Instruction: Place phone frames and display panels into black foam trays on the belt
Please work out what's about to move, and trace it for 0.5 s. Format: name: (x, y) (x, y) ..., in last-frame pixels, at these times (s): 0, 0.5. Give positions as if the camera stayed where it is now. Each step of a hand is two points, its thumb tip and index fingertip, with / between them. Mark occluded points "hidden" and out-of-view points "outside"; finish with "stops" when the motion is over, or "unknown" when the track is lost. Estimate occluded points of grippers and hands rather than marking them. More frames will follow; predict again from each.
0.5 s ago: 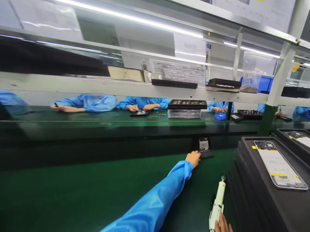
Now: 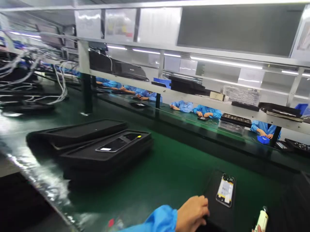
black foam tray: (220, 198) (211, 210)
phone frame with white battery: (225, 190) (217, 210)
left hand: (202, 227)/(208, 220) outside/(200, 221)

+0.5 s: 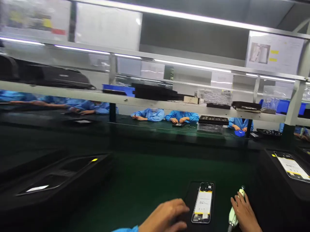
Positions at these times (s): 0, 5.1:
phone frame with white battery: (203, 202) (191, 196)
left hand: (181, 231)/(188, 218) (189, 184)/(207, 191)
right hand: (237, 210)/(229, 198) (185, 227)/(190, 213)

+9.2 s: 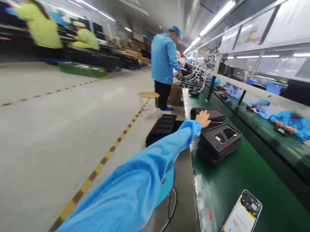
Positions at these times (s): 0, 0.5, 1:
black foam tray: (209, 114) (211, 112) (223, 136)
left hand: (210, 120)/(210, 115) (210, 118)/(211, 115) (233, 185)/(233, 164)

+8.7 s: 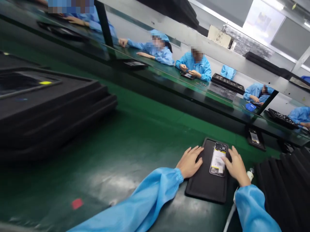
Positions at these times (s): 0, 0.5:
right hand: (223, 158)/(228, 150) (244, 142)/(247, 140)

